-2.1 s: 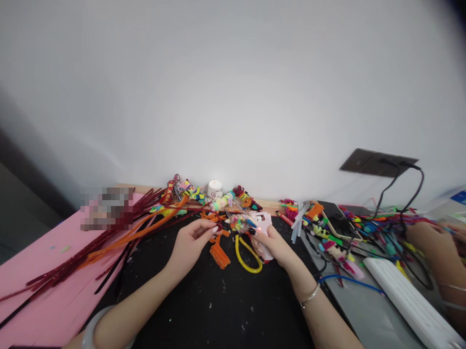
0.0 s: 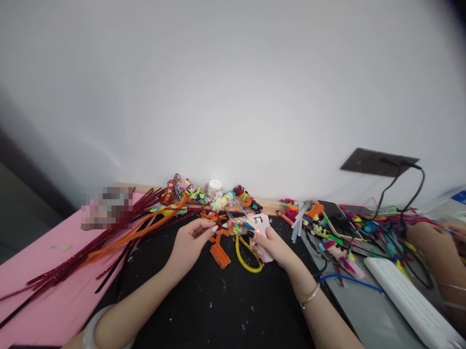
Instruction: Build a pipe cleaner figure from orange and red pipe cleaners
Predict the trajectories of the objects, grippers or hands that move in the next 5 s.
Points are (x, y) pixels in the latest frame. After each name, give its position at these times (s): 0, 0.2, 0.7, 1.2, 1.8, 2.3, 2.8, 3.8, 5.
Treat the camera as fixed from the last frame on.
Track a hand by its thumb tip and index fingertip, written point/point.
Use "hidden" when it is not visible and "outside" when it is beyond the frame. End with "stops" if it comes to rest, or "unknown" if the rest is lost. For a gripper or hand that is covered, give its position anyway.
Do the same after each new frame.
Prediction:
pink hot glue gun: (258, 228) (259, 228) (255, 219) (265, 213) (269, 221) stops
small red and orange pipe cleaner figure: (221, 232) (222, 232) (220, 231) (225, 233) (230, 246) (228, 234) (228, 233) (232, 232) (227, 233)
short dark red pipe cleaner: hidden hidden hidden hidden (237, 237) (258, 232) (257, 237) (257, 241) (254, 239)
left hand: (218, 227)/(215, 228) (217, 227)/(215, 228) (216, 226)/(214, 226) (221, 234)/(221, 234) (229, 249)/(233, 258) (226, 236)/(223, 234) (228, 233)/(223, 231) (230, 230)/(221, 224) (228, 236)/(222, 230)
right hand: (248, 233)/(255, 243) (247, 234)/(255, 243) (255, 228)/(251, 221) (269, 227)/(271, 214) (239, 239)/(238, 246) (239, 239)/(242, 246) (236, 241)/(234, 249) (236, 239)/(231, 244) (233, 239)/(227, 242)

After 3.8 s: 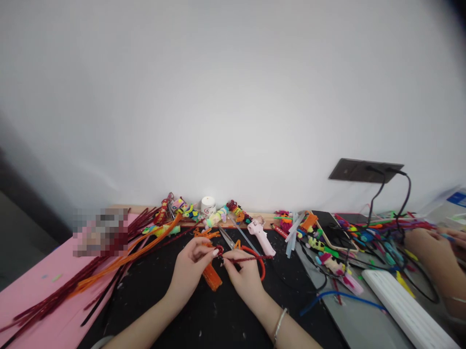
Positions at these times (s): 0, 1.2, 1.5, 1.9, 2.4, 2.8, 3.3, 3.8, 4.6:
short dark red pipe cleaner: (247, 259) (244, 257) (244, 256) (243, 255) (244, 253) stops
left hand: (218, 250)/(210, 243) (216, 256)/(211, 250) (214, 257)/(212, 249) (213, 259)/(211, 248) stops

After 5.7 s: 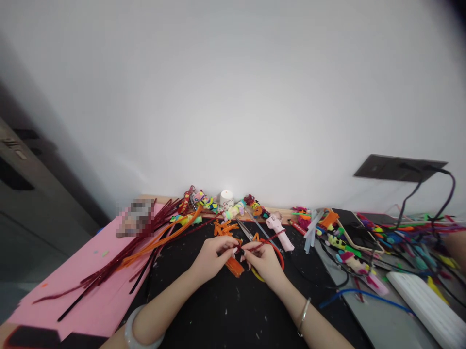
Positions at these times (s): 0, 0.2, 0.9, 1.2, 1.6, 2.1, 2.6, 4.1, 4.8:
short dark red pipe cleaner: (264, 242) (264, 242) (263, 242) (264, 242) (259, 233) (258, 233) (259, 233) (258, 231) (248, 226)
left hand: (235, 249)/(238, 247) (235, 249)/(239, 247) (236, 250)/(238, 250) (236, 250)/(238, 251) (236, 250)/(237, 245) (237, 250)/(238, 250) (237, 251)/(238, 250) (240, 256)/(241, 259) (239, 253)/(240, 254)
right hand: (240, 250)/(240, 253) (241, 251)/(240, 252) (240, 251)/(239, 253) (241, 252)/(240, 253) (242, 246)/(242, 254) (240, 248)/(242, 256) (241, 248)/(243, 257) (246, 244)/(248, 258) (250, 243)/(250, 259)

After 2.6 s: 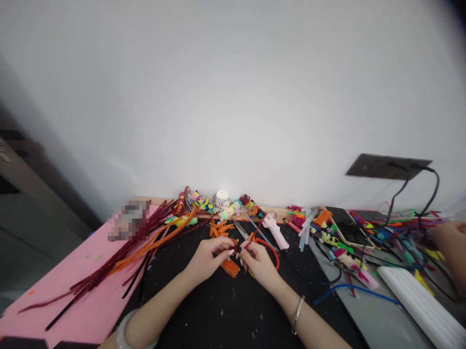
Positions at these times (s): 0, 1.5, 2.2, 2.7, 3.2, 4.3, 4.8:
small red and orange pipe cleaner figure: (237, 249) (237, 255) (238, 252) (232, 245) (228, 240) (220, 237) (219, 239)
short dark red pipe cleaner: (254, 233) (253, 230) (243, 226) (235, 219) (226, 214) (217, 219) hidden
translucent glue stick: hidden hidden hidden hidden hidden (284, 219) (274, 221)
left hand: (232, 251)/(234, 250) (235, 257)/(237, 259) (234, 254)/(235, 254) (230, 246)/(229, 245) (226, 241)/(225, 239) (219, 241)/(220, 241) (217, 243)/(219, 242)
right hand: (236, 248)/(239, 257) (242, 244)/(243, 258) (245, 243)/(246, 259) (250, 240)/(249, 255) (288, 224)/(289, 214) (289, 222)/(283, 218) (281, 229)/(277, 228)

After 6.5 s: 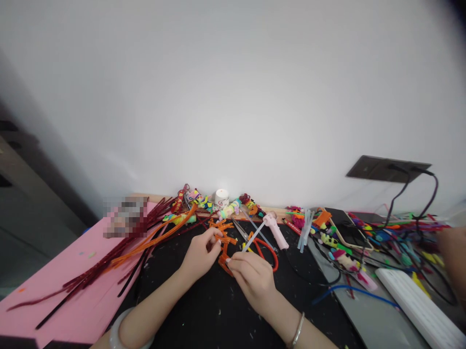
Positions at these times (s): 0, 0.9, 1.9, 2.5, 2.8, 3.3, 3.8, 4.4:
pink hot glue gun: (275, 230) (275, 230) (274, 218) (271, 216) (268, 210) (271, 218) (275, 215) (262, 226)
translucent glue stick: (254, 238) (287, 222) (282, 228) (266, 213) (256, 206) (270, 230) (284, 241) (318, 260)
left hand: (219, 241)/(222, 240) (220, 241)/(223, 240) (221, 242)/(224, 241) (220, 241)/(223, 243) (218, 241)/(223, 242) (220, 242)/(224, 244) (220, 243)/(225, 245) (238, 255)/(243, 239)
right hand: (233, 265)/(226, 266) (277, 218)/(268, 215) (273, 216)/(273, 216) (267, 214)/(268, 214) (265, 211)/(266, 211) (270, 212)/(278, 214) (275, 213)/(275, 215) (274, 217)/(273, 220)

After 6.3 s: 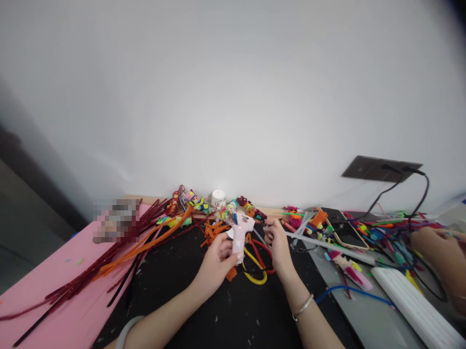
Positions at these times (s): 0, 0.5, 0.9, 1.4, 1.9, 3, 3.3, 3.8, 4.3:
pink hot glue gun: (240, 233) (237, 231) (238, 232) (237, 232) (237, 234) (237, 234) (237, 234) (249, 238) (265, 232)
translucent glue stick: (320, 243) (300, 239) (297, 240) (290, 236) (293, 237) (289, 236) (289, 239) (293, 252) (295, 228)
left hand: (245, 255)/(236, 237) (243, 251)/(233, 237) (245, 254)/(234, 238) (245, 254)/(234, 239) (246, 258)/(234, 251) (245, 259)/(235, 251) (246, 260)/(234, 251) (246, 267)/(246, 258) (208, 231)/(211, 232)
right hand: (267, 226)/(271, 230) (264, 224)/(260, 226) (266, 224)/(268, 226) (263, 226)/(267, 229) (263, 226)/(266, 231) (261, 227)/(264, 229) (259, 228)/(262, 228) (236, 249)/(234, 245) (261, 234)/(250, 234)

